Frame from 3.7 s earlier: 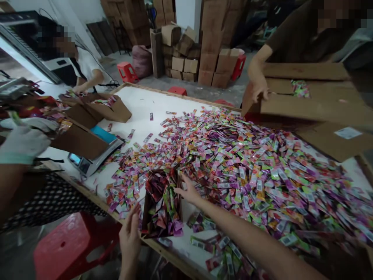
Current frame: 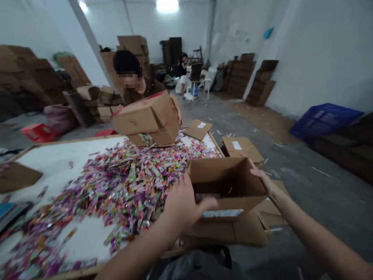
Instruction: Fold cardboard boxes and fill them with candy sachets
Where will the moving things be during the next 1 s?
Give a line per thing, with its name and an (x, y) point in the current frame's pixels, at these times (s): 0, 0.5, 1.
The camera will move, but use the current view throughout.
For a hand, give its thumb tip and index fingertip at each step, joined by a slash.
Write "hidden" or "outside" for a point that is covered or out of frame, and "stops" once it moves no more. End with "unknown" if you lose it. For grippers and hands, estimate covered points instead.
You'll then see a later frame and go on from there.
small cardboard box: (224, 189) (214, 192) (219, 195)
left hand: (215, 202)/(191, 178) (208, 182)/(197, 180) (221, 184)/(211, 157)
right hand: (247, 170)/(236, 156) (248, 169)/(236, 161) (237, 184)/(239, 160)

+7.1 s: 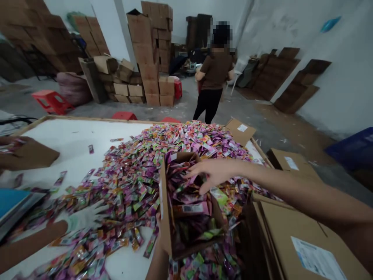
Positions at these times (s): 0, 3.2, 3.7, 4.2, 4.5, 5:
small cardboard box: (309, 245) (333, 275) (346, 272) outside outside outside

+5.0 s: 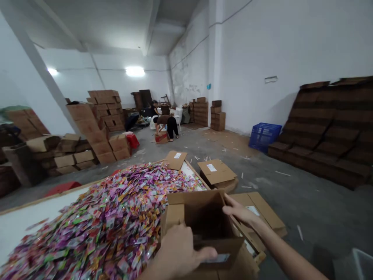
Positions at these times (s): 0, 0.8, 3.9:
small cardboard box: (201, 229) (205, 235) outside
left hand: (213, 244)/(194, 230) (208, 227)/(202, 187) outside

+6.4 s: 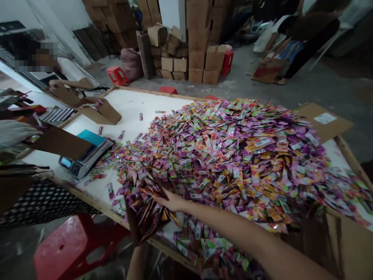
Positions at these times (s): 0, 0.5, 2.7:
small cardboard box: (146, 212) (144, 202) hidden
right hand: (153, 201)/(158, 187) (160, 200)/(159, 203) unknown

